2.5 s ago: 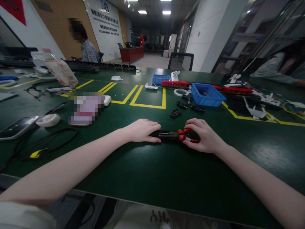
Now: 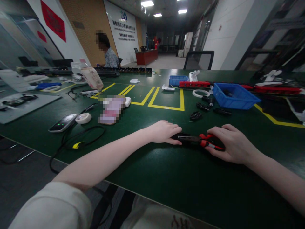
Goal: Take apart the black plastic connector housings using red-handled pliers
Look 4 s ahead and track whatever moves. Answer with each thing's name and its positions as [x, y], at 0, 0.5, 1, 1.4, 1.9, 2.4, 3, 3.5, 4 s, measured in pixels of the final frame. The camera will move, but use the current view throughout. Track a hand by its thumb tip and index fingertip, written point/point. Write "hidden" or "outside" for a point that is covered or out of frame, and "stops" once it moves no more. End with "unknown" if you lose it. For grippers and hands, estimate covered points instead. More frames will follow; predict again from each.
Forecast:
red-handled needle-nose pliers: [201, 140] [202, 139] [201, 140] [202, 139] [203, 136] [223, 127] [219, 136] [199, 134] [189, 130]
black plastic connector housing: [182, 137] [182, 138] [182, 138] [183, 137] [181, 138] [178, 137] [177, 138] [178, 136] [176, 135]
left hand: [181, 145]/[176, 135] [182, 145]/[177, 135] [182, 145]/[176, 136] [182, 145]/[176, 135] [182, 149]/[177, 136] [179, 150]/[171, 136] [177, 154]/[179, 130] [183, 151]/[184, 131] [186, 147]/[179, 131]
right hand: [205, 147]/[205, 136] [207, 147]/[206, 137] [205, 147]/[204, 137] [207, 146]/[206, 137] [208, 143]/[210, 131] [211, 134]/[227, 130] [213, 136]/[207, 132] [197, 136]/[199, 134] [192, 126]/[192, 130]

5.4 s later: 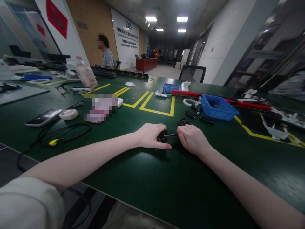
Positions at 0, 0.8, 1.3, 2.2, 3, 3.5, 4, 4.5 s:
left hand: [171, 148]/[165, 134] [170, 146]/[167, 132] [169, 147]/[169, 130] [170, 146]/[166, 136] [167, 152]/[171, 131] [168, 148]/[170, 130] [167, 149]/[169, 133] [167, 151]/[171, 128]
right hand: [177, 130]/[179, 136] [177, 130]/[178, 136] [178, 130]/[178, 136] [174, 136]/[177, 135] stops

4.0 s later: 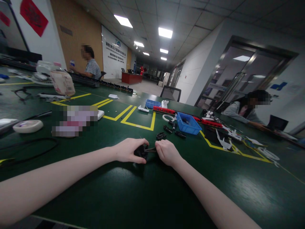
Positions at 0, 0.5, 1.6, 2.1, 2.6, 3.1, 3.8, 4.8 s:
left hand: [145, 162]/[148, 147] [145, 164]/[150, 142] [145, 166]/[151, 143] [146, 164]/[150, 146] [144, 164]/[152, 144] [146, 163]/[151, 145] [146, 157]/[148, 137] unknown
right hand: [152, 150]/[154, 147] [152, 150]/[155, 148] [155, 144]/[156, 150] [155, 144]/[156, 151] [155, 145]/[155, 150] [157, 144]/[158, 149] stops

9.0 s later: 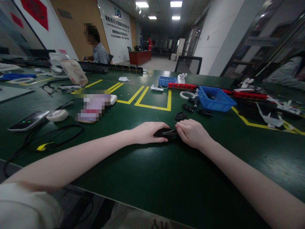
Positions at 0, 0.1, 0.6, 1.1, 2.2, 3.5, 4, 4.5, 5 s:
red-handled needle-nose pliers: [174, 132] [174, 132] [175, 131] [174, 132] [183, 129] [184, 137] [184, 138] [186, 138] [186, 136]
left hand: [167, 141]/[169, 131] [167, 141]/[169, 131] [167, 140]/[169, 131] [168, 140]/[169, 131] [166, 142]/[170, 131] [165, 143]/[165, 136] [164, 142]/[167, 135] [165, 145]/[168, 135] [166, 139]/[170, 128]
right hand: [175, 126]/[177, 131] [175, 127]/[176, 131] [175, 126]/[177, 131] [176, 125]/[177, 131] [184, 128]/[185, 125] [188, 145]/[191, 133] [188, 146]/[191, 135] [191, 145]/[193, 135] [190, 144]/[194, 134]

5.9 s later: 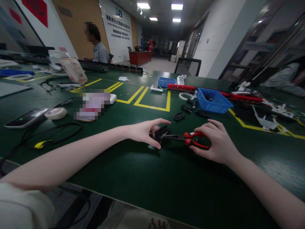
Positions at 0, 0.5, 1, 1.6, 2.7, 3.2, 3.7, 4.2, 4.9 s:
left hand: [159, 148]/[171, 125] [161, 150]/[167, 128] [163, 149]/[169, 126] [164, 148]/[167, 130] [164, 147]/[170, 128] stops

